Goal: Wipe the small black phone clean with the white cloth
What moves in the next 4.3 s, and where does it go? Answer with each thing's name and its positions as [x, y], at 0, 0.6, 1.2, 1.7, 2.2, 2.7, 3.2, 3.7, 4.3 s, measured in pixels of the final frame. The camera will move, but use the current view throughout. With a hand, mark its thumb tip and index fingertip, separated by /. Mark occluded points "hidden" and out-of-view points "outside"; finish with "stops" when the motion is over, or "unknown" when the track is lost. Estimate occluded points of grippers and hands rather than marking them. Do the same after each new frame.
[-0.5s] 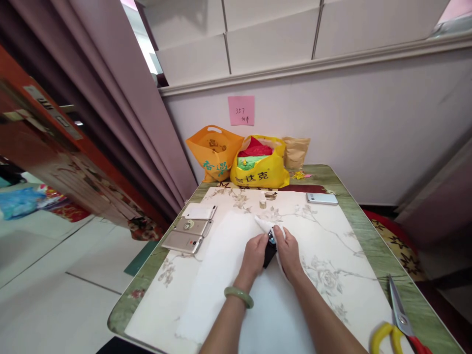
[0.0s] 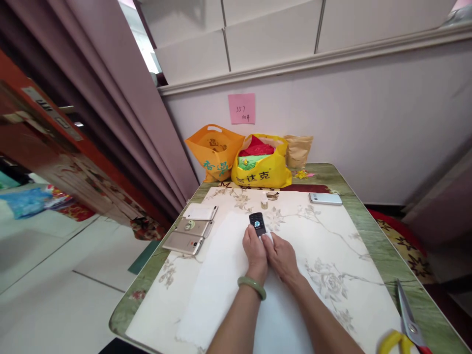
small black phone: [258, 227] [256, 243] [249, 256] [253, 255] [253, 254] [256, 251] [260, 249] [261, 253] [264, 244]
left hand: [252, 225]/[259, 233] [253, 242]/[257, 233] [237, 233]/[255, 235] [243, 236]/[256, 239] [240, 235]/[255, 239] [241, 235]/[255, 239] [257, 247]/[257, 239] [262, 251]/[262, 244] [259, 243]/[258, 245]
right hand: [265, 236]/[268, 247] [289, 227]/[287, 238] [258, 248]/[255, 245] [266, 243]/[265, 239] [263, 244]/[263, 243] [255, 249]/[255, 251] [290, 227]/[287, 228] [272, 234]/[277, 248] [296, 230]/[283, 235]

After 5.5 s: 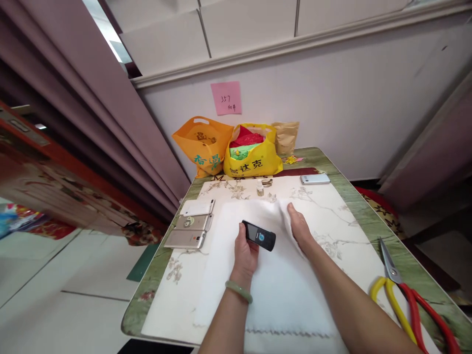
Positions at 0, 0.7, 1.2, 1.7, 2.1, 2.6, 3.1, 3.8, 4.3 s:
small black phone: [259, 235] [253, 236] [260, 224] [269, 225] [267, 226] [265, 220] [264, 223] [254, 224] [254, 225]
left hand: [242, 224]/[250, 224] [248, 227]/[246, 218] [249, 226]/[251, 218] [270, 233]/[271, 230] [259, 227]/[261, 229] [266, 232]/[257, 221] [271, 234]/[258, 226] [247, 225]/[250, 227] [262, 231]/[261, 232]
right hand: [289, 204]/[281, 214] [276, 216]/[274, 220] [265, 225]/[270, 232] [272, 217]/[273, 221] [277, 211]/[278, 218] [279, 210]/[280, 217] [276, 211]/[279, 219] [267, 228]/[268, 229] [268, 227]/[267, 231]

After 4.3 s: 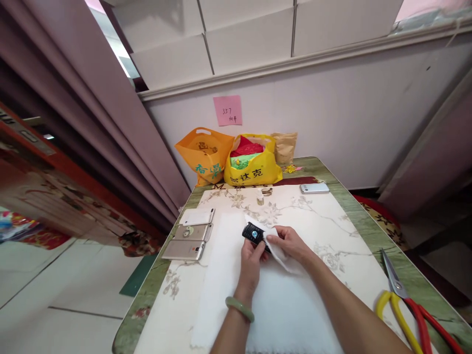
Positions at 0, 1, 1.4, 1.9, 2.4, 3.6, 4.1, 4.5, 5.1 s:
small black phone: [254, 235] [253, 231] [267, 247] [267, 239] [261, 237] [251, 229] [263, 233] [273, 244] [270, 237]
left hand: [262, 241]/[261, 243] [256, 238]/[259, 237] [267, 241]/[272, 242] [276, 249]/[269, 239] [256, 238]/[256, 234] [254, 238]/[256, 242] [269, 243]/[268, 238] [275, 248]/[273, 242] [275, 246]/[273, 241]
right hand: [268, 237]/[267, 241] [264, 240]/[265, 240] [270, 229]/[271, 233] [273, 225]/[274, 231] [275, 223]/[277, 230] [269, 235]/[269, 242] [269, 234]/[271, 238] [275, 223]/[276, 226] [269, 232]/[272, 235]

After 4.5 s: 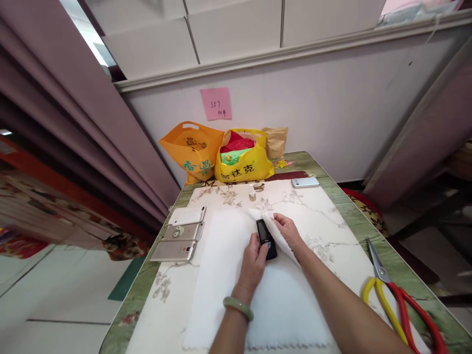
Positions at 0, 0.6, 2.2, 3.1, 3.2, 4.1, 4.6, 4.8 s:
small black phone: [266, 240] [263, 233] [256, 234] [250, 237] [249, 239] [248, 250] stops
white cloth: [260, 278] [259, 281] hidden [261, 276] [260, 276] [253, 292] [251, 287] [250, 302]
left hand: [269, 244]/[267, 239] [269, 243]/[266, 238] [257, 238]/[256, 234] [233, 233]/[250, 228] [233, 233]/[253, 229] stops
right hand: [268, 219]/[269, 222] [262, 229]/[266, 232] unknown

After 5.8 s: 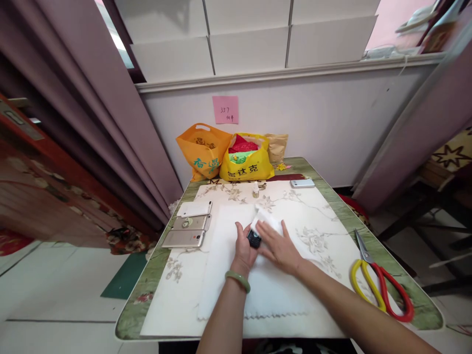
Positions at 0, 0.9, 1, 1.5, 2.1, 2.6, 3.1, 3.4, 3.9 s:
small black phone: [254, 239] [255, 232] [257, 230] [254, 233] [255, 227] [264, 233] hidden hidden hidden
white cloth: [260, 268] [263, 262] [264, 259] [263, 261] [262, 261] [264, 264] [260, 264] [256, 273] [258, 280]
left hand: [239, 224]/[255, 223] [251, 225]/[254, 220] [253, 227]/[253, 221] [247, 226]/[246, 218] [252, 229]/[253, 220] [265, 232]/[265, 223] [245, 226]/[257, 222] [241, 226]/[256, 227] [239, 226]/[257, 227]
right hand: [256, 258]/[253, 231] [277, 222]/[273, 216] [284, 216]/[282, 214] [284, 210]/[283, 214] [277, 218]/[279, 222] [271, 222]/[278, 228] [270, 225]/[264, 224] [250, 259]/[243, 235] [250, 266]/[245, 234]

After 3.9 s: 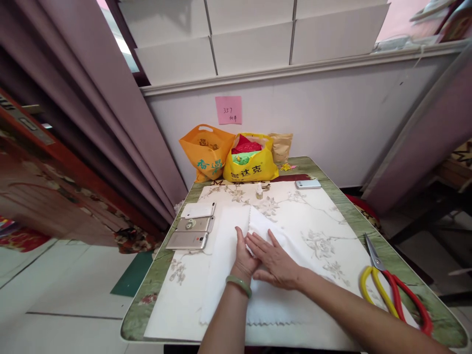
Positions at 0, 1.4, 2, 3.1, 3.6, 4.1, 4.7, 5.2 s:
white cloth: [260, 282] [263, 270] [263, 274] [263, 273] [264, 274] [261, 278] [263, 272] [265, 270]
right hand: [252, 268]/[248, 235] [253, 247]/[250, 224] [250, 244]/[252, 222] [255, 252]/[249, 231] [255, 257]/[253, 229] [254, 265]/[249, 235] [259, 257]/[250, 238] [267, 239]/[270, 232]

